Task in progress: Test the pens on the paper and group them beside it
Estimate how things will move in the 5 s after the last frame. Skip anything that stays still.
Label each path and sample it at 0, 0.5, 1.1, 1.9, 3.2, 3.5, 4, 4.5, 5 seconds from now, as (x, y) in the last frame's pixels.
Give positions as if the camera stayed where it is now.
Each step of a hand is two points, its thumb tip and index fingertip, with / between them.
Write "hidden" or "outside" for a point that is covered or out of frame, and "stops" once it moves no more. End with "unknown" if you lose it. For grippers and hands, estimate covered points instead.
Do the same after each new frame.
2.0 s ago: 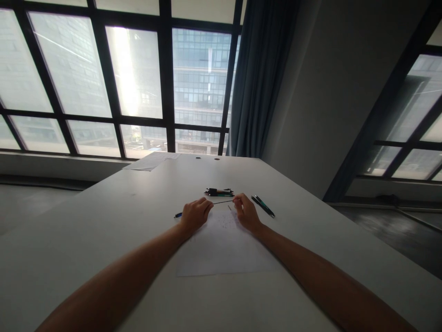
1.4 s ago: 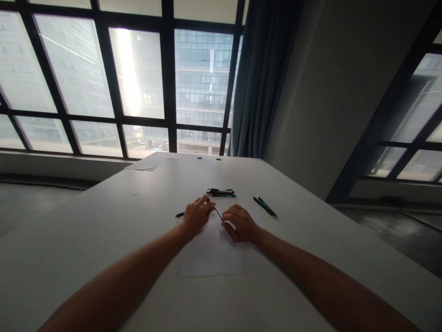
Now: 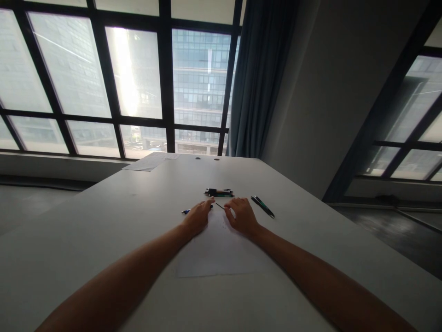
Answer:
blue pen: (193, 209) (207, 208) (209, 211) (204, 209) (204, 205) (207, 206) stops
left hand: (207, 211)/(216, 201) (212, 212)/(223, 210) (199, 207)/(210, 202) (212, 210)/(214, 210) (202, 213)/(217, 205) (203, 213)/(219, 202) (209, 213)/(221, 207) (211, 211)/(213, 209) (211, 211)/(213, 209)
right hand: (226, 209)/(225, 209) (226, 208)/(226, 210) (244, 196)/(241, 195) (232, 206)/(231, 208) (229, 206)/(222, 201) (231, 207)/(231, 208) stops

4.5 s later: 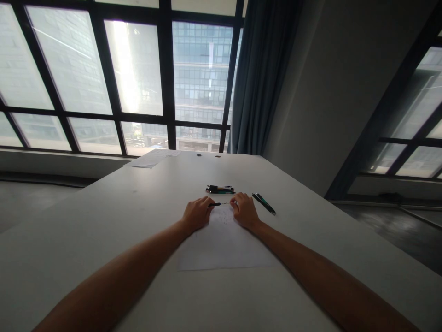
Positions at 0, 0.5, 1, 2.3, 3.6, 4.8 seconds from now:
right hand: (233, 202)/(231, 204) (233, 203)/(230, 205) (234, 204)/(230, 205) (235, 203)/(233, 202) (226, 203)/(224, 203) (225, 206)/(225, 206)

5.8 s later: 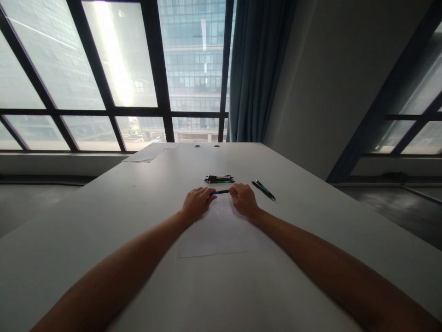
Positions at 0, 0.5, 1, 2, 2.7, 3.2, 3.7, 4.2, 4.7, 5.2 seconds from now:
blue pen: (220, 193) (217, 192) (238, 194) (243, 191) (238, 196) (238, 194) (224, 197) (228, 194) (269, 185) (267, 187)
left hand: (215, 196)/(215, 192) (216, 198)/(212, 189) (210, 197)/(211, 200) (210, 198)/(212, 201) (215, 207)/(220, 202) (215, 207)/(219, 202) (224, 212)/(228, 201) (219, 202)/(227, 197) (217, 204)/(219, 206) (216, 204)/(218, 206)
right hand: (230, 188)/(231, 194) (229, 195)/(217, 189) (221, 205)/(230, 205) (230, 183)/(237, 191) (222, 201)/(226, 202) (225, 196)/(226, 199) (226, 194)/(223, 182) (232, 180)/(229, 177) (265, 181)/(265, 180) (261, 187)/(263, 184)

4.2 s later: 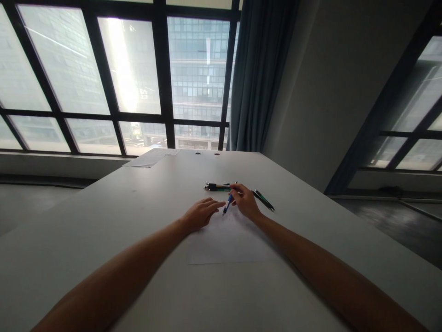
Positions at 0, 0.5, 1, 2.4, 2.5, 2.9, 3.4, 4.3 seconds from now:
blue pen: (228, 203) (268, 196) (266, 197) (269, 202) stops
black pen: hidden hidden hidden (210, 193) (209, 195) (216, 200) (219, 201) (224, 205)
left hand: (219, 211)/(227, 206) (217, 212)/(218, 214) (216, 213)/(218, 214) (212, 197)/(215, 196) (211, 196)/(213, 195) (214, 202)/(216, 199) (213, 203)/(212, 201) (220, 211)/(223, 207)
right hand: (232, 189)/(229, 186) (264, 191)/(264, 189) (260, 197)/(262, 194) (217, 206)/(215, 203) (218, 202)/(217, 200) (230, 194)/(227, 200) (227, 200)/(226, 201) (229, 202)/(225, 199)

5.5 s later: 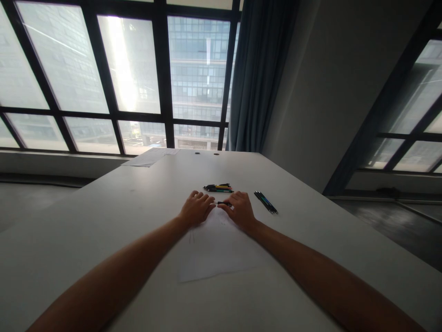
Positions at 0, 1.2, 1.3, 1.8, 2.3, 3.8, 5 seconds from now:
black pen: (222, 203) (216, 204) (216, 204) (215, 208) (215, 206) (208, 205) (208, 207)
right hand: (219, 203)/(223, 205) (219, 207)/(220, 207) (220, 204)/(221, 209) (220, 205)/(221, 214) (219, 207)/(221, 208) (223, 211)/(231, 207) (218, 208)/(217, 205)

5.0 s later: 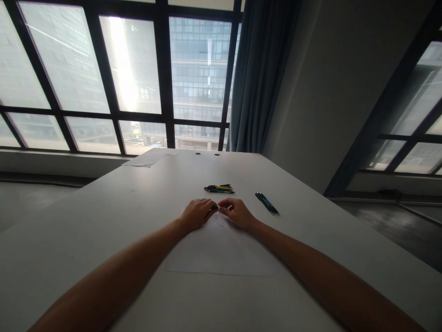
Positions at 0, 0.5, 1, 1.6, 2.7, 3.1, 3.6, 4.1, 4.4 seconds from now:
black pen: (209, 207) (205, 204) (199, 208) (198, 207) (199, 207) (195, 205) (200, 207) stops
right hand: (219, 209)/(218, 206) (227, 202)/(224, 203) (238, 200)/(235, 201) (240, 197)/(235, 196) (224, 207)/(223, 208) (229, 205)/(228, 205) (223, 209)/(221, 208) stops

